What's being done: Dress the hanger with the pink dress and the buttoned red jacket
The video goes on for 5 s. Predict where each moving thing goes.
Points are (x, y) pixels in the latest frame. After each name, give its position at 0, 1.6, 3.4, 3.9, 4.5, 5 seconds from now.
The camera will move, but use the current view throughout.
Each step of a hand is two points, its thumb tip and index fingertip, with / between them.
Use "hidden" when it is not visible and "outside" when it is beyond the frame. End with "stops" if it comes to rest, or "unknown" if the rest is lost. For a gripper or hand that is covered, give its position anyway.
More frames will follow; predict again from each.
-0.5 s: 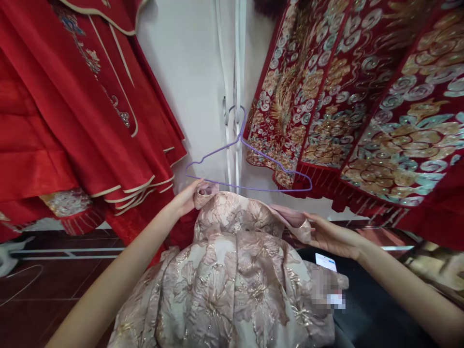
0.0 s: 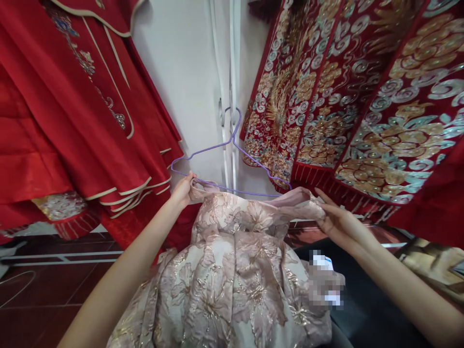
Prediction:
pink floral brocade dress: (232, 269) (232, 256) (232, 279) stops
red jacket with flower buttons: (183, 228) (183, 228) (183, 211) (241, 187) (242, 178) (239, 182)
purple wire hanger: (232, 159) (238, 154) (237, 142) stops
left hand: (193, 172)/(195, 177) (190, 163)/(193, 157) (188, 180)/(188, 182) (179, 164)/(181, 169) (199, 193)/(195, 181) (241, 190)/(239, 198)
right hand: (317, 204)/(316, 186) (279, 166)/(282, 170) unknown

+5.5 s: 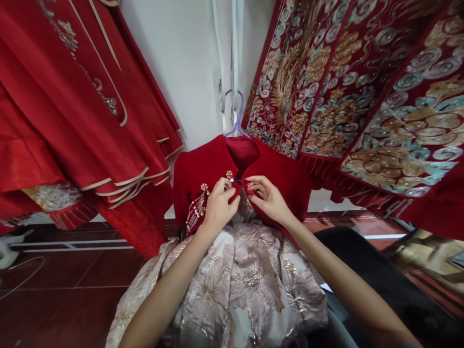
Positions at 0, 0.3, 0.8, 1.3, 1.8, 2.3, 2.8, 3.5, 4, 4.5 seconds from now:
left hand: (238, 194)/(240, 198) (232, 193)/(233, 199) (228, 186)/(224, 180) (239, 185)/(236, 175) (239, 179)/(236, 178) (240, 178)/(240, 179) (228, 186)/(238, 184) (237, 203)/(236, 188) (212, 202)/(204, 191) (213, 199)/(209, 190)
right hand: (249, 198)/(248, 182) (239, 200)/(241, 188) (240, 182)/(242, 178) (243, 175)/(241, 171) (242, 174)/(240, 168) (239, 174)/(238, 167) (260, 210)/(258, 196) (213, 187)/(210, 178) (215, 194)/(218, 189) (215, 190)/(217, 187)

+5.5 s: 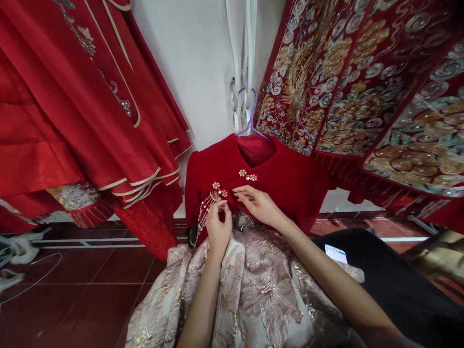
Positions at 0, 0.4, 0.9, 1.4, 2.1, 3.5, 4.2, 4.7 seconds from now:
left hand: (226, 208)/(227, 201) (222, 215)/(214, 204) (221, 218)/(218, 212) (221, 220)/(218, 212) (219, 215)/(217, 209) (223, 216)/(219, 213) (218, 195)/(224, 197) (220, 189)/(221, 190)
right hand: (240, 198)/(233, 193) (255, 212)/(247, 207) (242, 230)/(241, 228) (235, 222)/(235, 218) (223, 210)/(221, 210) (229, 215)/(226, 212) (256, 218)/(252, 215) (254, 223)/(249, 219)

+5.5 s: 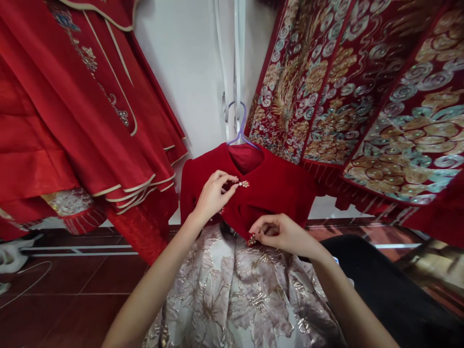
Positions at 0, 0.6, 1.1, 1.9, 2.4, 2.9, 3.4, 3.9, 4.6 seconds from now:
pink floral brocade dress: (235, 288) (235, 288) (235, 288) (235, 288) (235, 258) (235, 259) (233, 263) (234, 263) (236, 266)
red jacket with flower buttons: (246, 191) (249, 194) (248, 191) (239, 169) (190, 224) stops
purple wire hanger: (241, 138) (241, 138) (241, 138) (241, 138) (241, 138) (241, 151) (239, 155) stops
left hand: (238, 186)/(239, 182) (245, 185)/(243, 186) (232, 178)/(234, 179) (214, 167)/(206, 168) (202, 169)/(193, 172) unknown
right hand: (257, 239)/(252, 236) (256, 245)/(249, 243) (234, 195)/(236, 174) (279, 179)/(299, 165) (301, 178)/(305, 168) (287, 170)/(292, 167) (301, 183)/(301, 186) (313, 205)/(310, 191) (308, 177)/(304, 162)

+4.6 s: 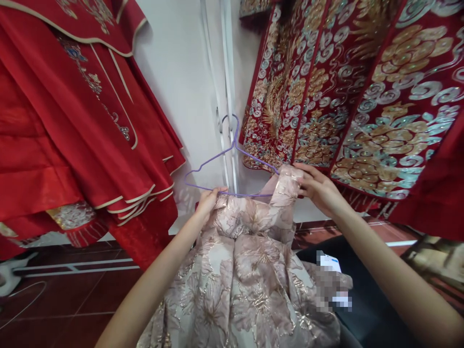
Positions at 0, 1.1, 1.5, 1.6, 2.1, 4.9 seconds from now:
left hand: (221, 188)/(227, 189) (177, 185)/(175, 177) (188, 177)/(189, 168) (196, 171)/(198, 165) (198, 177)/(195, 173) unknown
right hand: (297, 180)/(294, 166) (283, 164)/(285, 165) (279, 164)/(281, 167) (277, 165)/(279, 171) (272, 171)/(272, 175) unknown

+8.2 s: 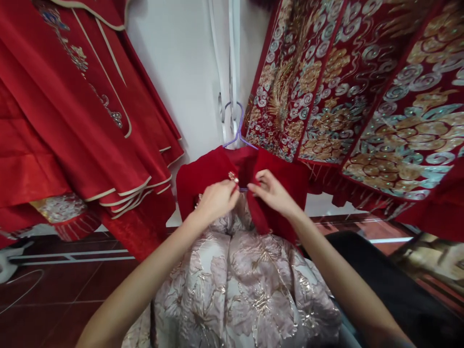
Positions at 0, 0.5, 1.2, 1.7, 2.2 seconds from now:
left hand: (233, 188)/(232, 191) (231, 194)/(227, 192) (234, 194)/(235, 189) (237, 189)/(235, 190) (233, 200)/(233, 194)
right hand: (253, 185)/(261, 180) (246, 197)/(247, 192) (244, 187)/(240, 184) (241, 187)/(245, 179) (248, 216)/(245, 191)

